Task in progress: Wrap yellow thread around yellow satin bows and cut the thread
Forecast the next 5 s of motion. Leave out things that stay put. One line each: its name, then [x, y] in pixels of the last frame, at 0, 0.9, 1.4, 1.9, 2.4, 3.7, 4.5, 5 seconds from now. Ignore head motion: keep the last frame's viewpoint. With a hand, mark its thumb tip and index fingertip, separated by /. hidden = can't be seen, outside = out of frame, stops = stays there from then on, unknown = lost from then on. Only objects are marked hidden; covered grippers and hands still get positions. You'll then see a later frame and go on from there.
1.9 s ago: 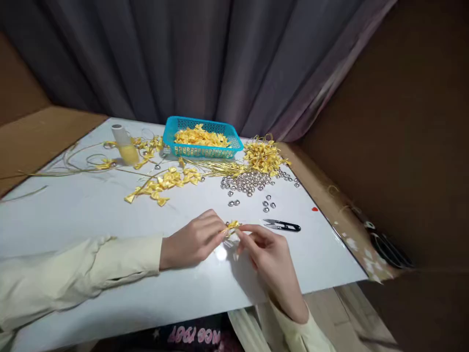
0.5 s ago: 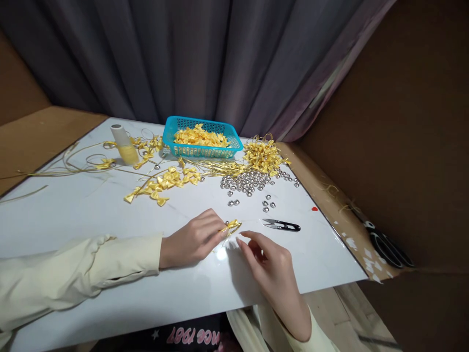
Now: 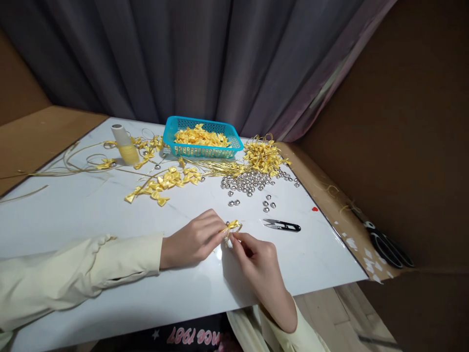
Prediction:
yellow satin bow with bell and cord loop: [232, 225] [231, 223] [231, 222] [229, 220] [227, 215] [230, 214] [232, 223] [233, 222]
needle with thin yellow thread: [231, 235] [242, 253] [228, 274] [234, 266] [233, 251] [224, 247] [236, 232] [239, 233]
left hand: [227, 233]/[228, 242] [225, 230]/[227, 238] [227, 230]/[227, 237] [225, 226]/[223, 235] [223, 219]/[222, 230] [227, 219]/[227, 230] [232, 222]/[229, 232] [233, 225]/[229, 236]
right hand: [235, 236]/[227, 239] [247, 265]/[246, 280] [233, 287]/[228, 301] [240, 274]/[232, 284] [231, 258]/[231, 252] [225, 244]/[220, 258] [243, 232]/[238, 233] [250, 242]/[238, 235]

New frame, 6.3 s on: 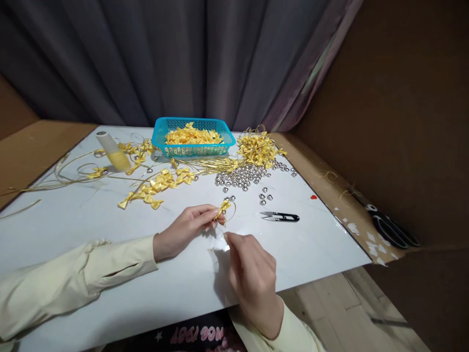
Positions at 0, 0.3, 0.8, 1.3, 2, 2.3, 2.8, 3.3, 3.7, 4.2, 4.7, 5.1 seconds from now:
yellow satin bow with bell and cord loop: [224, 207] [221, 204] [221, 204] [225, 212] [227, 217] [227, 218] [227, 219] [227, 220] [227, 220] [227, 222] [228, 224] [230, 229]
needle with thin yellow thread: [221, 232] [229, 228] [232, 225] [225, 228] [233, 225] [233, 226] [232, 227] [232, 228] [232, 228] [232, 229] [233, 230] [235, 235]
left hand: [222, 210]/[224, 221] [219, 207]/[221, 216] [219, 207]/[221, 217] [222, 214]/[224, 224] [225, 219]/[225, 229] [225, 219]/[224, 229] [225, 221]/[224, 230] [225, 220]/[225, 231] [225, 220]/[225, 230] [225, 223]/[225, 232] [224, 226]/[224, 236] [227, 231]/[226, 244]
right hand: [238, 245]/[223, 239] [244, 235]/[235, 240] [247, 243]/[239, 242] [230, 227]/[228, 230] [242, 231]/[234, 235] [242, 231]/[234, 235] [239, 229]/[232, 235] [241, 231]/[233, 238] [241, 230]/[233, 237] [241, 231]/[232, 237] [243, 232]/[234, 238] [255, 242]/[237, 246]

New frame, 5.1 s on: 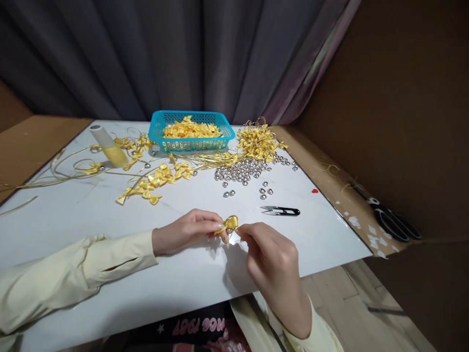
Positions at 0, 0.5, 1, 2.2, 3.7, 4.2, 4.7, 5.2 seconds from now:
yellow satin bow with bell and cord loop: [229, 224] [229, 225] [230, 223] [228, 214] [232, 234] [231, 234] [232, 234] [232, 243]
needle with thin yellow thread: [235, 230] [233, 229] [232, 231] [232, 236] [265, 227] [249, 224] [246, 210] [233, 231]
left hand: [226, 226]/[226, 239] [227, 226]/[226, 239] [228, 224]/[226, 238] [224, 217]/[226, 230] [229, 236]/[225, 250] [230, 235]/[225, 249] [228, 235]/[225, 249] [228, 248]/[226, 258]
right hand: [255, 236]/[237, 241] [252, 234]/[232, 237] [241, 229]/[240, 233] [247, 236]/[241, 227] [279, 216]/[285, 245] [262, 210]/[256, 221] [254, 213]/[252, 231] [232, 220]/[223, 222]

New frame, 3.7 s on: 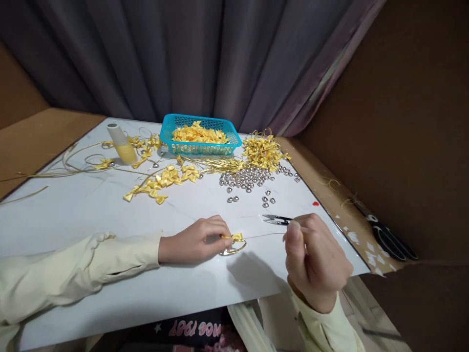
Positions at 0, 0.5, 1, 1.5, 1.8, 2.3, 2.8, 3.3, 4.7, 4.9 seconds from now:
needle with thin yellow thread: [271, 235] [255, 231] [250, 217] [238, 237] [245, 228] hidden hidden hidden [240, 245] [241, 246]
left hand: [233, 240]/[228, 254] [233, 240]/[227, 254] [232, 240]/[227, 253] [232, 253]/[229, 263] [232, 250]/[228, 262] [232, 245]/[225, 259] [232, 252]/[230, 256] [233, 244]/[230, 254] [233, 240]/[234, 246] [235, 240]/[234, 247]
right hand: [284, 225]/[290, 253] [268, 218]/[261, 228] [259, 220]/[255, 238] [237, 225]/[227, 226] [252, 224]/[249, 232] [236, 246]/[236, 252] [238, 245]/[237, 251] [245, 238]/[244, 241] [246, 249]/[234, 247] [248, 251]/[234, 250]

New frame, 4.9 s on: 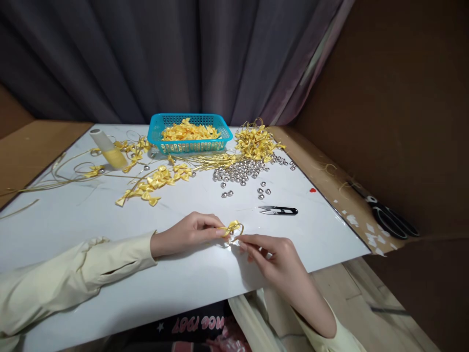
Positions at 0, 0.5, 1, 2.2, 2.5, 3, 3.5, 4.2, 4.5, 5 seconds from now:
yellow satin bow with bell and cord loop: [232, 229] [231, 229] [231, 228] [229, 224] [229, 223] [229, 221] [229, 220] [229, 226] stops
needle with thin yellow thread: [237, 240] [234, 242] [232, 242] [229, 234] [228, 234] [230, 232] [230, 230] hidden hidden hidden
left hand: [229, 235]/[230, 241] [229, 233]/[230, 241] [228, 232]/[230, 241] [226, 228]/[226, 237] stops
right hand: [244, 244]/[231, 244] [241, 247]/[229, 247] [239, 246]/[227, 248] [241, 243]/[227, 241] [242, 244]/[226, 242] [246, 244]/[235, 253] [245, 244]/[233, 249] [233, 233]/[233, 246] [234, 234]/[232, 245] [233, 233]/[231, 242]

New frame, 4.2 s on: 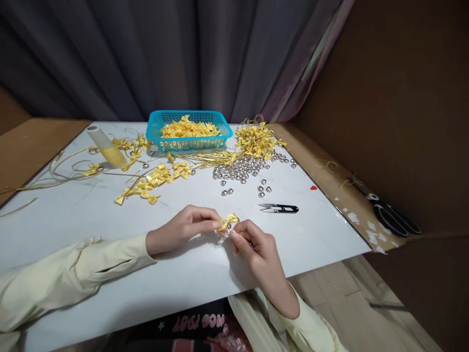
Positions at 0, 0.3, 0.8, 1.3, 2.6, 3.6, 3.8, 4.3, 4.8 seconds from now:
yellow satin bow with bell and cord loop: [229, 223] [229, 224] [228, 224] [231, 223] [231, 239] [229, 246] stops
left hand: [224, 223]/[223, 236] [224, 224]/[223, 237] [224, 224]/[224, 236] [225, 226]/[228, 237] [227, 240]/[226, 251] [228, 243]/[230, 253] [228, 243]/[224, 256] [227, 240]/[230, 249] [229, 245]/[227, 258]
right hand: [233, 230]/[233, 243] [234, 231]/[232, 242] [233, 230]/[231, 239] [235, 236]/[233, 237] [222, 232]/[233, 243] [225, 231]/[233, 239] [225, 230]/[235, 239] [224, 232]/[228, 235] [235, 222]/[241, 230]

